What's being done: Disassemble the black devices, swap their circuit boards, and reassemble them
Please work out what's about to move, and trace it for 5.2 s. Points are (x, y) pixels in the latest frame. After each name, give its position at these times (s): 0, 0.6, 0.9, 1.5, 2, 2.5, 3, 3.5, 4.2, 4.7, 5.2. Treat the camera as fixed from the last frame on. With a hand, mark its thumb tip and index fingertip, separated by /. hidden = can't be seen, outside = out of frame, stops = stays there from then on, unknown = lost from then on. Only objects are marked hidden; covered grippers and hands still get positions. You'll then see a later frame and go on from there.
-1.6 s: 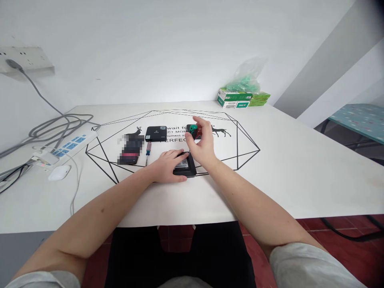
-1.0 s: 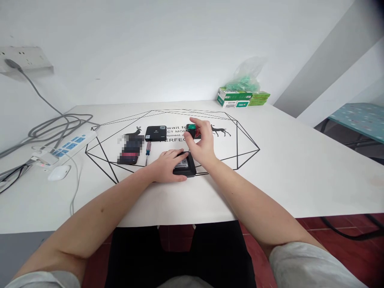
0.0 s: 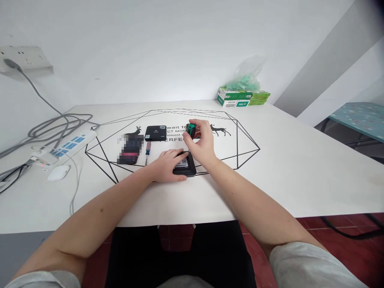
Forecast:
black square device with white label: (184, 164) (183, 164) (183, 164) (183, 164) (183, 164) (183, 164) (184, 164) (183, 164) (181, 164) (181, 164) (193, 167)
left hand: (186, 178)/(189, 154) (186, 178)/(188, 154) (186, 178)/(188, 154) (186, 179)/(188, 154) (186, 178)/(188, 154) (186, 178)/(189, 154) (186, 179)/(189, 154) (187, 176)/(188, 153) (159, 147)/(160, 152) (173, 180)/(173, 152) (188, 187)/(184, 153)
right hand: (186, 134)/(189, 123) (189, 131)/(196, 119) (187, 133)/(191, 123) (187, 133)/(191, 124) (188, 131)/(193, 123) (187, 133)/(190, 124) (187, 133)/(191, 124) (190, 129)/(196, 120) (191, 127)/(200, 118) (191, 127)/(198, 118) (183, 134)/(189, 124)

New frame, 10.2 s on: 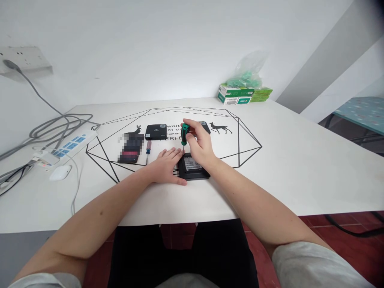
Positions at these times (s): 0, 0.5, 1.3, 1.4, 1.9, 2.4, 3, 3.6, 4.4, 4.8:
right hand: (187, 134)/(181, 122) (185, 135)/(182, 122) (180, 137)/(179, 122) (179, 137)/(179, 121) (178, 137)/(180, 121) (178, 138)/(179, 122) (179, 137)/(180, 121) stops

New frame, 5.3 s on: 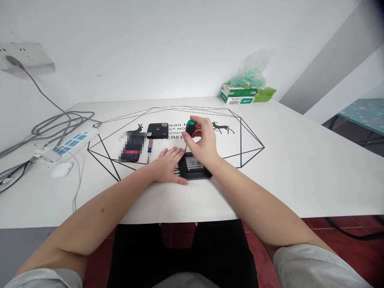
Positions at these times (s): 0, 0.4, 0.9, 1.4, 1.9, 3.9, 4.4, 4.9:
green and black screwdriver: (189, 132) (188, 134) (188, 134) (188, 134) (189, 133) (188, 135) (184, 140) (184, 143)
black square device with white label: (195, 166) (195, 166) (195, 165) hidden hidden hidden (187, 159) (188, 158)
right hand: (184, 133)/(188, 118) (183, 135)/(185, 121) (183, 135)/(186, 122) (183, 135)/(186, 122) (184, 134)/(188, 120) (183, 135)/(187, 121) (178, 141)/(181, 128) (186, 134)/(179, 130)

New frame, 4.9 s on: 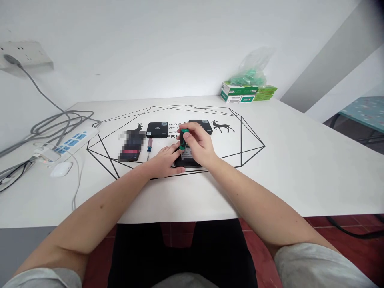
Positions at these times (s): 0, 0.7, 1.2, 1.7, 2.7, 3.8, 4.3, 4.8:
right hand: (185, 133)/(179, 129) (176, 140)/(185, 129) (191, 132)/(178, 130) (180, 138)/(182, 126) (174, 141)/(178, 128) (174, 142)/(175, 129) (188, 139)/(174, 128) (180, 138)/(175, 129)

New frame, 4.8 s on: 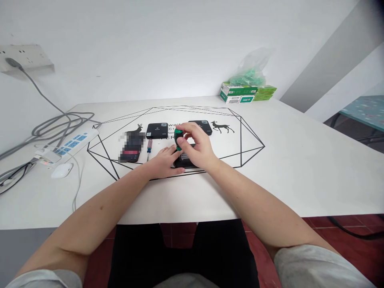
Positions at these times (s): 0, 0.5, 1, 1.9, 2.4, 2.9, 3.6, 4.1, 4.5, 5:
green and black screwdriver: (179, 141) (184, 141) (182, 140) (183, 140) (183, 139) (182, 140) (181, 138) (183, 137) (187, 135) (192, 132)
right hand: (180, 139)/(174, 131) (186, 137)/(177, 126) (189, 135)/(178, 129) (192, 134)/(179, 128) (177, 141)/(181, 128) (174, 141)/(176, 127) (177, 141)/(178, 127) (179, 139)/(182, 124) (181, 136)/(187, 121) (187, 128)/(197, 115)

